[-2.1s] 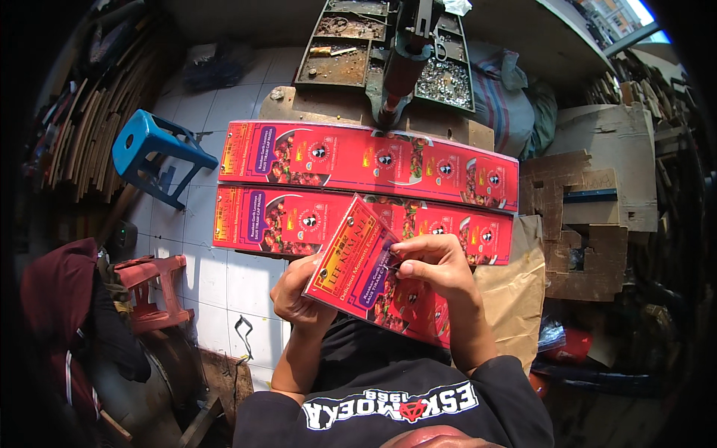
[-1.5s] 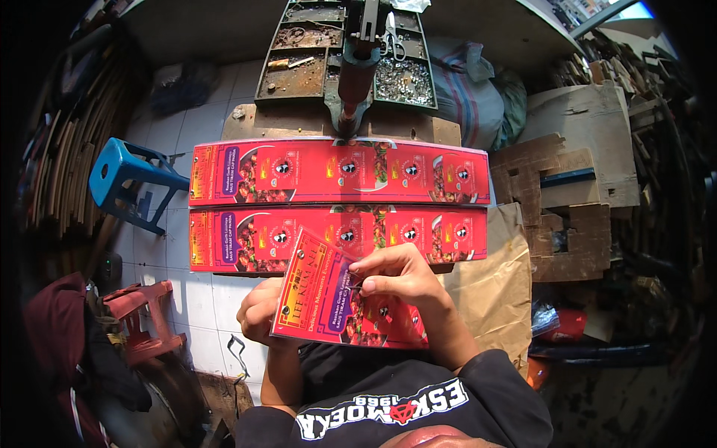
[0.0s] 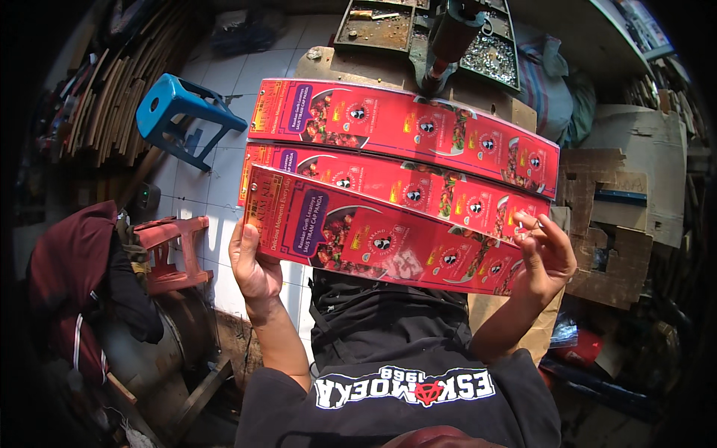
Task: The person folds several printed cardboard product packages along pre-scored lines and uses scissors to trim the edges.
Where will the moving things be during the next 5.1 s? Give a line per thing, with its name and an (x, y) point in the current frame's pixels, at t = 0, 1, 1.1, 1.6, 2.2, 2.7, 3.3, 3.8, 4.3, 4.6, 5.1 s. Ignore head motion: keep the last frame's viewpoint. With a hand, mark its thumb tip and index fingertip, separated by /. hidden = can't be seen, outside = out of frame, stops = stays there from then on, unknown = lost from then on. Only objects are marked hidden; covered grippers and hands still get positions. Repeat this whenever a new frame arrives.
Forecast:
red printed cardboard package strip: (392, 241) (407, 133) (407, 133) (407, 133) (407, 133) (412, 133) (411, 125) stops
red printed cardboard package strip: (399, 187) (399, 187) (399, 187) (399, 187) (399, 187) (399, 187) (399, 187) (399, 187) (399, 187) (402, 196) (404, 205)
small metal wire hook: (522, 230) (403, 182) (411, 185) (417, 171) (516, 195) hidden hidden hidden (553, 207) hidden hidden
left hand: (247, 226)/(258, 204) outside/(210, 437) outside/(214, 435) (150, 440)/(216, 426) (245, 221)/(254, 220) (293, 162)/(268, 116) (291, 142)/(270, 107) (287, 141)/(257, 110) (261, 161)/(239, 142) (252, 179)/(238, 167) (238, 192)/(232, 178)
right hand: (520, 239)/(536, 214) (415, 187)/(412, 167) (421, 190)/(417, 169) (427, 174)/(427, 153) (517, 204)/(525, 190) (552, 194)/(560, 186) (546, 191)/(554, 184) (550, 196)/(556, 188) (554, 213)/(560, 206) (545, 222)/(550, 213) (551, 225)/(556, 217)

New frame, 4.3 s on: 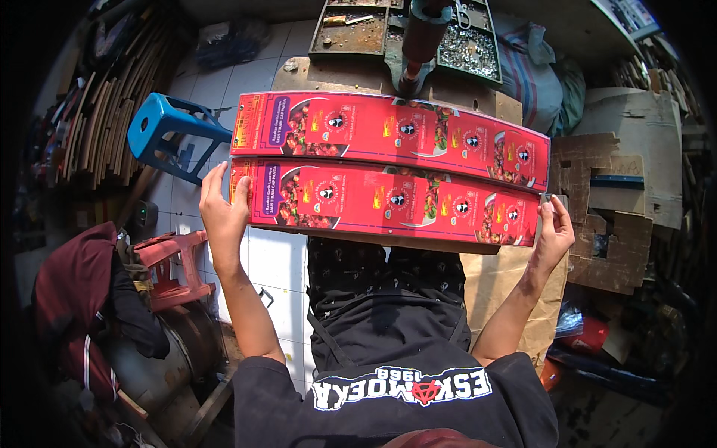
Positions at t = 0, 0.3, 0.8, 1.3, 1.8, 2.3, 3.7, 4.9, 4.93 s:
red printed cardboard package strip: (384, 200) (384, 202) (386, 210) (380, 226) (377, 226) (389, 256) (387, 264) (379, 265) (379, 265)
small metal wire hook: (544, 198) hidden hidden hidden hidden (561, 210) (386, 217) (374, 231) (377, 229)
left hand: (246, 177)/(224, 160) (239, 194)/(226, 184) (226, 209)/(220, 195) (202, 228)/(189, 211) (200, 247)/(195, 211) (298, 233)/(294, 185) (355, 254)/(357, 191) (351, 262)/(344, 200) (350, 261)/(344, 199)
right hand: (547, 204)/(553, 196) (537, 214)/(543, 204) (543, 217)/(549, 208) (561, 254)/(572, 236) (565, 241)/(568, 232) (562, 225)/(582, 217) (389, 222)/(389, 201) (380, 233)/(379, 219) (381, 232)/(381, 218)

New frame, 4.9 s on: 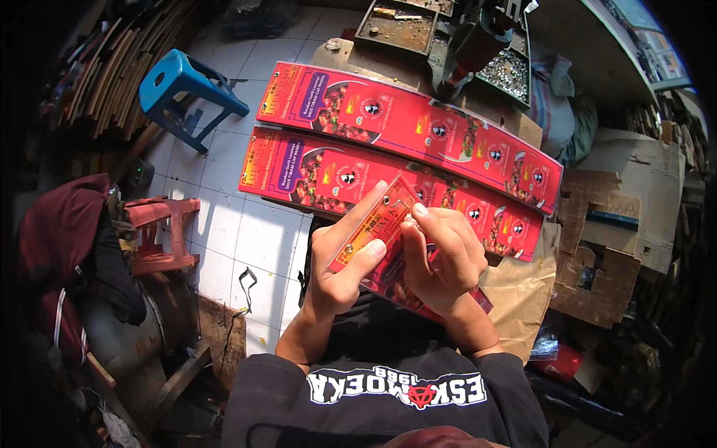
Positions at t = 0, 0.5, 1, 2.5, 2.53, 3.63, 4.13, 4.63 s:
red printed cardboard package strip: (398, 258) (414, 257) (461, 238) (419, 230) (419, 229) (416, 231) (416, 230) (418, 240)
small metal wire hook: (408, 221) (424, 246) (473, 221) (393, 217) (393, 217) hidden hidden (445, 231)
left hand: (374, 249)/(375, 186) (369, 238)/(374, 201) (301, 231)/(296, 200) (377, 236)/(358, 181) (377, 237)/(358, 181) (375, 242)/(358, 189) (374, 242)/(362, 191) (350, 225)/(356, 196)
right hand: (408, 225)/(417, 210) (435, 255)/(433, 228) (481, 230)/(486, 204) (393, 225)/(404, 207) (393, 225)/(403, 207) (388, 234)/(396, 221) (386, 234)/(391, 221) (448, 243)/(449, 213)

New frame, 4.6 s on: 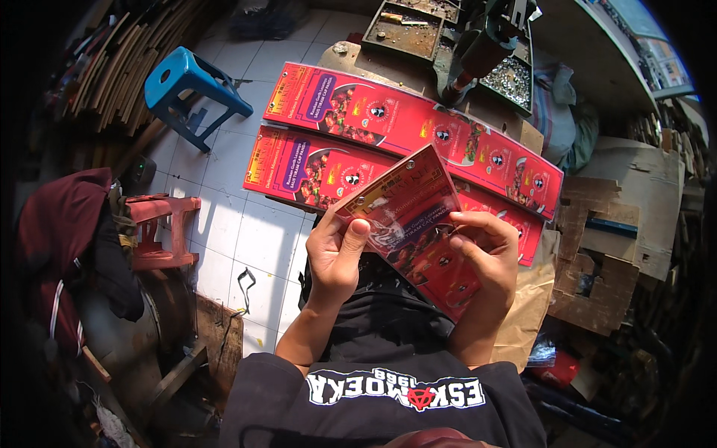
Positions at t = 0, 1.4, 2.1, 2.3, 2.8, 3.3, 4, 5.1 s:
red printed cardboard package strip: (423, 239) (473, 230) (446, 243) (444, 245) (434, 247) (433, 245) (464, 236) (453, 229)
small metal wire hook: (450, 232) (500, 216) (473, 224) (468, 224) (462, 229) (456, 230) (490, 221) (489, 194)
left hand: (358, 221)/(365, 194) (430, 195)/(434, 159) (379, 206)/(394, 194) (375, 206)/(382, 195) (373, 209)/(381, 204) (368, 211)/(373, 206) (287, 162)/(292, 154) (419, 199)/(428, 157)
right hand: (453, 243)/(455, 214) (503, 223)/(518, 198) (477, 230)/(488, 203) (473, 230)/(483, 205) (468, 231)/(477, 206) (466, 232)/(472, 207) (491, 228)/(504, 204) (486, 206)/(509, 186)

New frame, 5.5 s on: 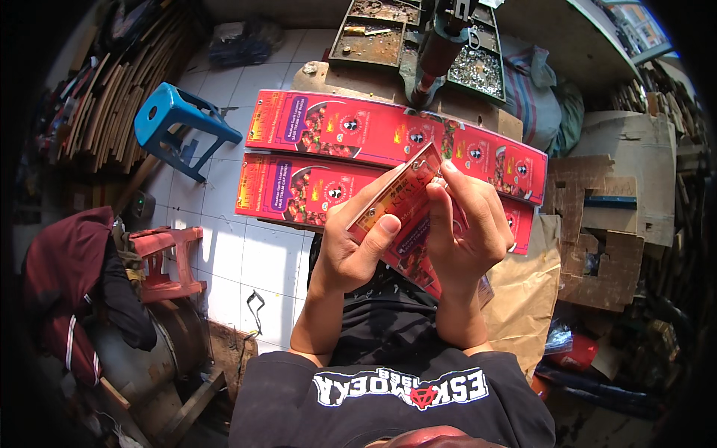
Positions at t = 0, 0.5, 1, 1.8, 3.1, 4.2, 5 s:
red printed cardboard package strip: (417, 235) (414, 235) (417, 240) (436, 229) (439, 226) (426, 233) (416, 228)
small metal wire hook: (435, 178) (432, 185) (437, 190) (454, 191) (462, 190) (437, 198) (488, 178)
left hand: (396, 218)/(396, 167) (401, 226)/(401, 172) (384, 231)/(398, 166) (351, 188)/(354, 178) (357, 190)/(371, 189) (398, 211)/(399, 181) (372, 199)/(376, 178)
right hand: (436, 184)/(447, 167) (432, 193)/(442, 175) (436, 199)/(453, 172) (457, 203)/(466, 172) (462, 200)/(476, 170) (440, 209)/(450, 177) (484, 184)/(499, 163)

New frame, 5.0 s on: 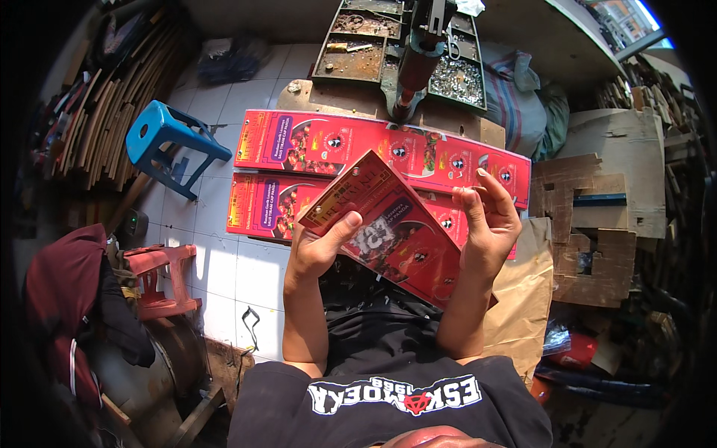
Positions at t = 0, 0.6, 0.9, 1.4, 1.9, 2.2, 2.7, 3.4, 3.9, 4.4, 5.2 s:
red printed cardboard package strip: (400, 241) (384, 232) (384, 229) (383, 221) (380, 224) (398, 242) (416, 294) (418, 303) (419, 305) (417, 300) (423, 257)
metal scissors: (451, 40) (451, 40) (451, 40) (471, 31) (489, 23) (516, 126) (432, 229) (426, 229) (426, 230) (432, 219) (446, 189)
small metal wire hook: (467, 188) (448, 117) (435, 116) stops
left hand: (356, 214)/(359, 194) (319, 188)/(322, 166) (320, 191)/(323, 167) (325, 191)/(326, 169) (327, 186)/(330, 163) (340, 203)/(344, 182) (377, 257)/(383, 232) (385, 268)/(394, 242) (385, 270)/(396, 242) (382, 266)/(390, 241) (401, 249)/(405, 231)
right hand: (465, 194)/(479, 172) (460, 116)/(459, 110) (445, 101)/(447, 97) (453, 37)/(462, 36) (502, 38)/(495, 38) (518, 169)/(507, 134) (451, 282)/(437, 240) (447, 286)/(436, 240) (447, 288)/(439, 248) (447, 275)/(437, 238) (441, 243)/(449, 214)

